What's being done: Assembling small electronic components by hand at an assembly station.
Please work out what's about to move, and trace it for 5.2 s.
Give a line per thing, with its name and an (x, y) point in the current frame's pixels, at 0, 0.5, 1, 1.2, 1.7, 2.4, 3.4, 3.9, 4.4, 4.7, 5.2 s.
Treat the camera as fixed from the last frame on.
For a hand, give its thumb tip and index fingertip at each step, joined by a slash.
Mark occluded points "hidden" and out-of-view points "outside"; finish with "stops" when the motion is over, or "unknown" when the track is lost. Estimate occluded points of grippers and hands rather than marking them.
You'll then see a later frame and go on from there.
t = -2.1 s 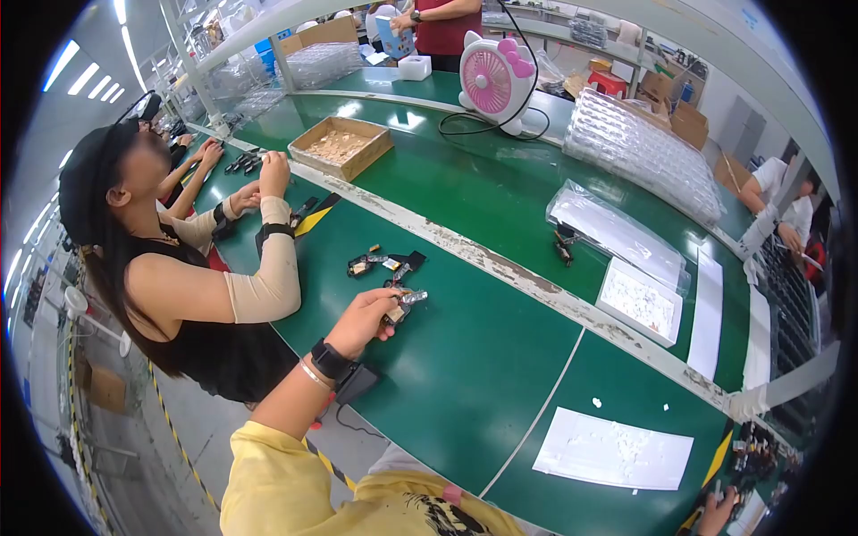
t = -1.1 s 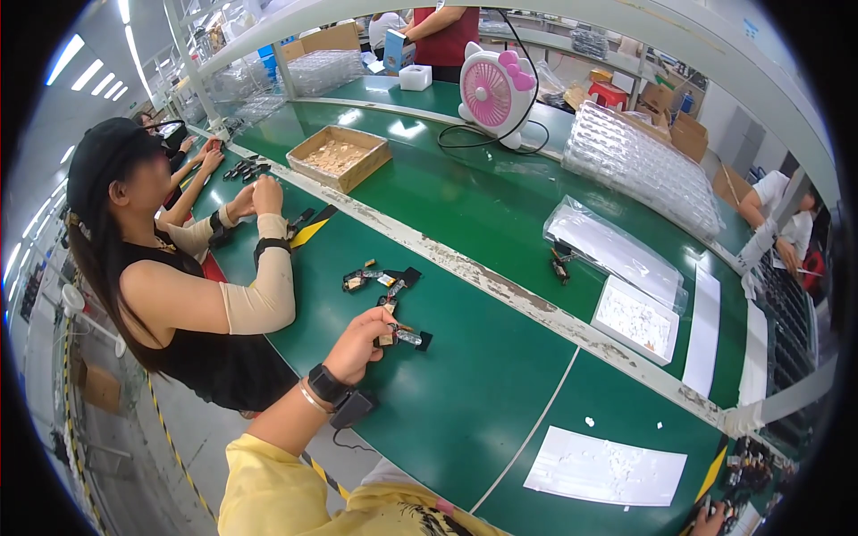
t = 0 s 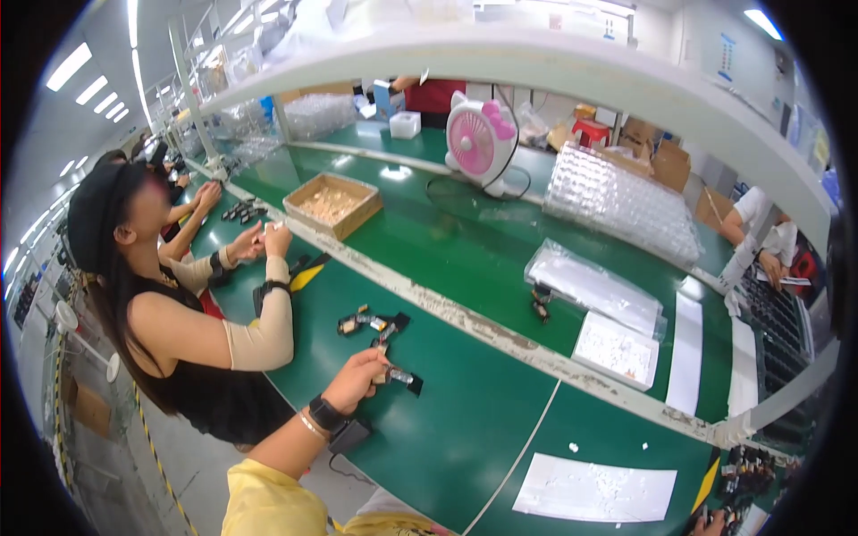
black smartwatch assembly with circuit board: (393, 375) (387, 353) (390, 356) (382, 341) stops
black smartwatch assembly with circuit board: (389, 331) (389, 331) (391, 327) (380, 326) (361, 326) stops
black smartwatch assembly with circuit board: hidden hidden hidden hidden hidden hidden (541, 470) (539, 465) (535, 455) (494, 401) (431, 385)
left hand: (383, 369)/(386, 368) (380, 359)/(374, 355) (393, 366)/(384, 318) (380, 350)/(371, 313) (411, 381)/(409, 343) (561, 468)/(575, 477) (538, 471)/(559, 468) (543, 465)/(555, 460) (540, 463)/(546, 472) (491, 420)/(512, 423) (448, 398)/(456, 410)
right hand: (707, 509)/(719, 509) (701, 513)/(716, 509) (701, 517)/(713, 515) (713, 522)/(729, 516) (711, 530)/(726, 524) (702, 480)/(713, 464) (534, 501)/(531, 484) (575, 495)/(578, 479) (590, 488)/(591, 475) (593, 488)/(594, 477) (600, 478)/(597, 473)

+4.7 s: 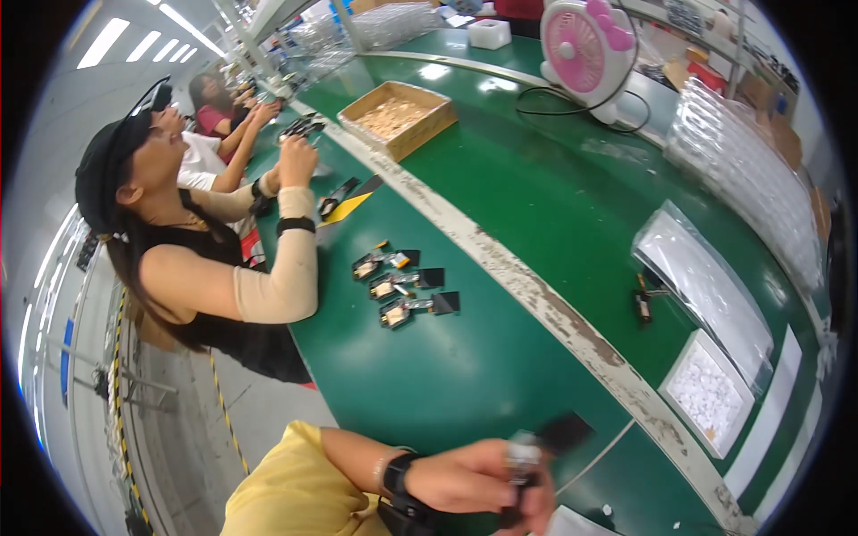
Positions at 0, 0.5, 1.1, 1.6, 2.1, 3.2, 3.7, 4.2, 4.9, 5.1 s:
black smartwatch assembly with circuit board: (523, 472) (388, 494) (413, 482) (443, 496) (535, 511) (550, 512) (553, 510) (559, 504) (557, 504) (553, 508)
metal tweezers: hidden hidden hidden hidden outside (591, 503) outside outside outside outside
left hand: (501, 505)/(532, 508) outside (405, 499)/(434, 521) (441, 501)/(475, 518) (554, 496)/(552, 517) (552, 514)/(561, 516) (556, 517)/(566, 512) (559, 509)/(566, 506) stops
right hand: outside outside outside/(624, 535) outside outside (560, 515)/(570, 509) outside outside outside outside

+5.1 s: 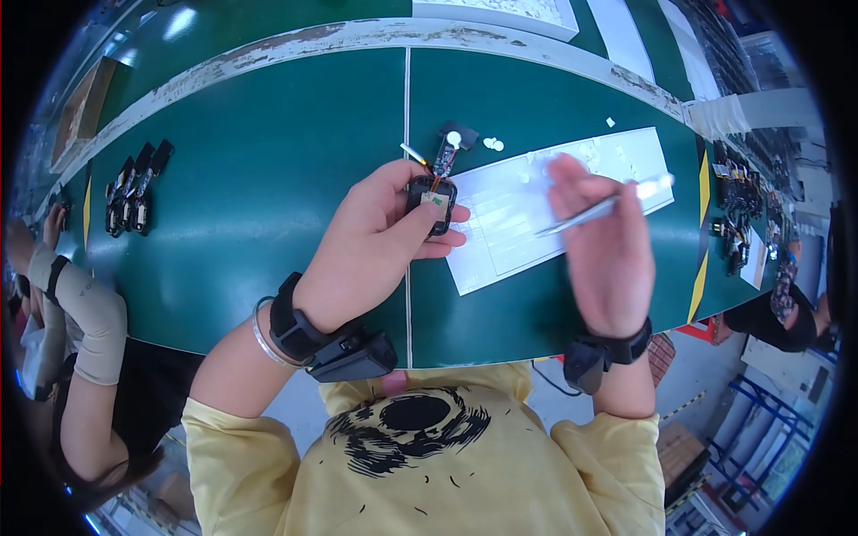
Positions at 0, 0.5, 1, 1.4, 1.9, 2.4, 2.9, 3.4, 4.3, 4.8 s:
black smartwatch assembly with circuit board: (433, 198) (443, 194) (425, 205) (400, 165) (409, 162) (412, 166) (442, 171) (449, 190) (452, 194) (439, 233)
metal tweezers: (603, 208) (568, 259) (565, 255) (546, 221) (548, 224) (582, 221) (563, 205) (551, 230) (536, 253) (528, 264)
small white adhesive pad: hidden hidden hidden hidden hidden hidden (446, 178) (433, 190) (431, 192) hidden
left hand: (438, 198)/(446, 187) (448, 198)/(459, 180) (457, 205)/(461, 193) (436, 176)/(449, 167) (447, 175)/(460, 166) (446, 172)/(460, 162) (429, 201)/(465, 150) (435, 223)/(463, 161) (434, 222)/(461, 155) (446, 226)/(464, 230)
right hand: (634, 188)/(586, 186) (539, 268)/(545, 245) (539, 259)/(547, 247) (519, 227)/(527, 215) (518, 231)/(530, 214) (556, 221)/(566, 210) (534, 200)/(555, 185) (515, 228)/(541, 212) (499, 245)/(511, 235) (480, 201)/(458, 178)

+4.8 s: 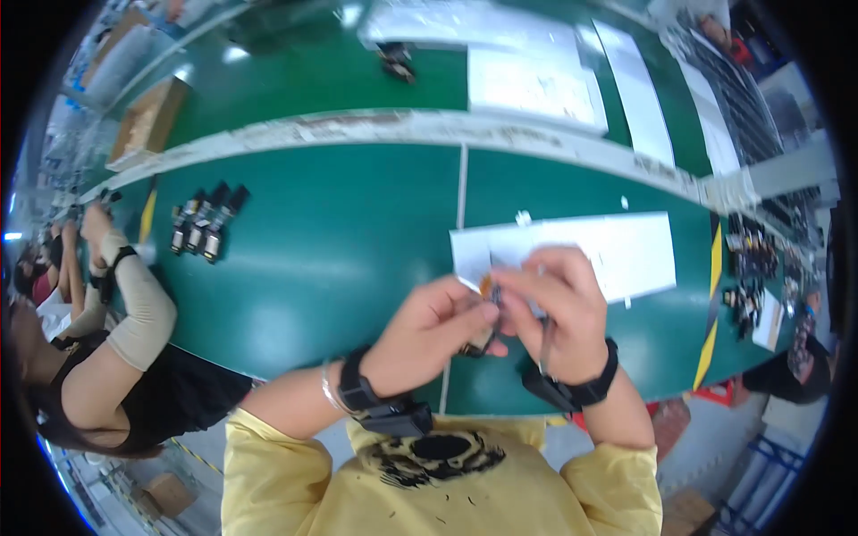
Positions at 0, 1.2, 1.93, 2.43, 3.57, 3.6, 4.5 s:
black smartwatch assembly with circuit board: (485, 315) (468, 324) (502, 306) (494, 282) (214, 241) (214, 241) hidden
black smartwatch assembly with circuit board: hidden hidden hidden hidden (725, 287) (725, 287) (468, 254)
metal tweezers: (547, 342) hidden (518, 341) (477, 348) (728, 283) (726, 277) (576, 290)
left hand: (490, 309)/(503, 312) (505, 311)/(510, 313) (485, 323)/(508, 298) (481, 301)/(502, 291) (245, 233)/(249, 219) (266, 238)/(273, 222) (471, 253)/(483, 246)
right hand: (517, 292)/(503, 275) (521, 314)/(521, 301) (517, 314)/(513, 306) (512, 325)/(498, 305) (719, 295)/(726, 295) (718, 293)/(724, 292) (562, 283)/(553, 282)

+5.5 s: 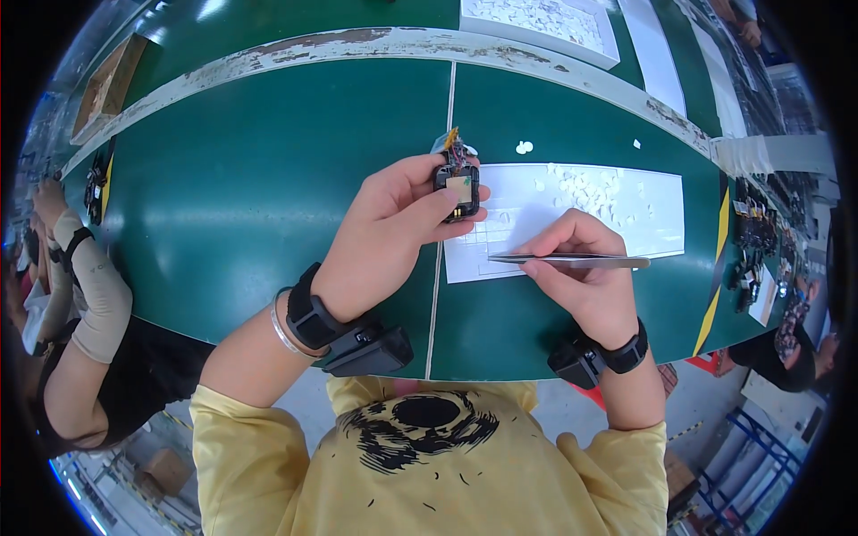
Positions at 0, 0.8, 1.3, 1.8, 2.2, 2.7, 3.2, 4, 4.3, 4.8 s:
black smartwatch assembly with circuit board: (457, 186) (504, 223) (524, 243) (515, 238) (521, 240) (493, 256) (477, 257) (477, 235) (487, 243) (498, 248)
metal tweezers: (568, 260) (606, 266) (601, 294) (560, 315) (583, 302) (594, 224) (590, 221) (591, 230) (562, 255) (561, 257)
left hand: (454, 186)/(475, 164) (485, 235)/(515, 189) (505, 268)/(536, 211) (503, 261)/(528, 205) (509, 265)/(536, 207) (494, 233)/(519, 206) (488, 230)/(507, 246) (500, 245)/(509, 239) (507, 247)/(513, 250) (499, 255)/(518, 225)
right hand: (528, 265)/(543, 255) (571, 263)/(594, 252) (564, 287)/(592, 284) (530, 290)/(541, 289) (545, 283)/(566, 283) (533, 229)/(529, 214) (532, 246)/(539, 239) (557, 225)/(558, 216) (535, 242)/(540, 236) (522, 258)/(518, 239)

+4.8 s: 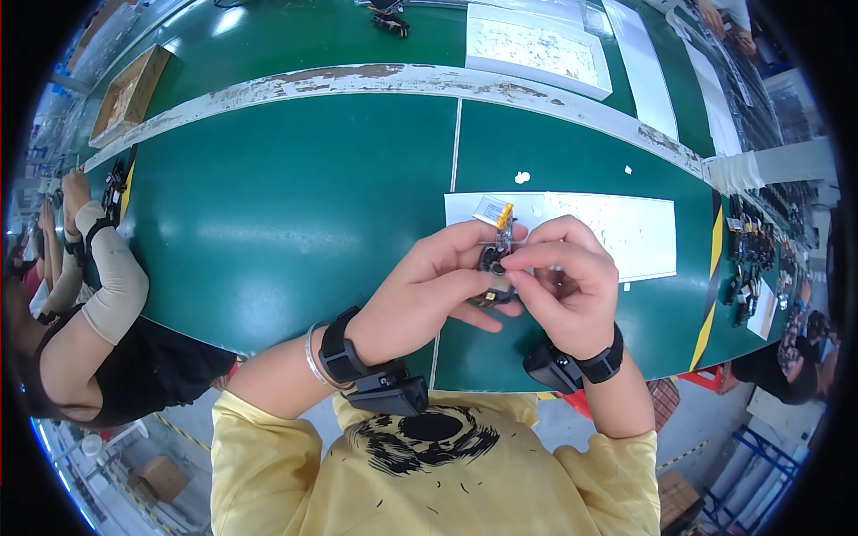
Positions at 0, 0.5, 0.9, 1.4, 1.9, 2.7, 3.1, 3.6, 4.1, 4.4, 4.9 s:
black smartwatch assembly with circuit board: (496, 268) (506, 272) (507, 249) (459, 206) (413, 168) (356, 145) (336, 144) (276, 145) (212, 189) (155, 180) (134, 187)
metal tweezers: (552, 275) (529, 307) (525, 295) hidden hidden hidden hidden (635, 294) hidden hidden hidden
left hand: (497, 274)/(515, 248) (496, 295)/(519, 251) (502, 284)/(528, 244) (507, 303)/(497, 299) (439, 199)/(451, 205) (389, 171)/(416, 166) (370, 155)/(393, 148) (314, 150)/(346, 130) (230, 179)/(247, 174) (165, 185)/(164, 179) (233, 207)/(220, 177)
right hand: (518, 276)/(513, 259) (524, 271)/(517, 265) (521, 264)/(518, 253) (516, 301)/(531, 290) (559, 276)/(558, 261) (564, 256)/(562, 247) (559, 277)/(558, 267) (619, 277)/(615, 272) (723, 303)/(736, 301) (721, 287)/(740, 282) (723, 288)/(738, 279)

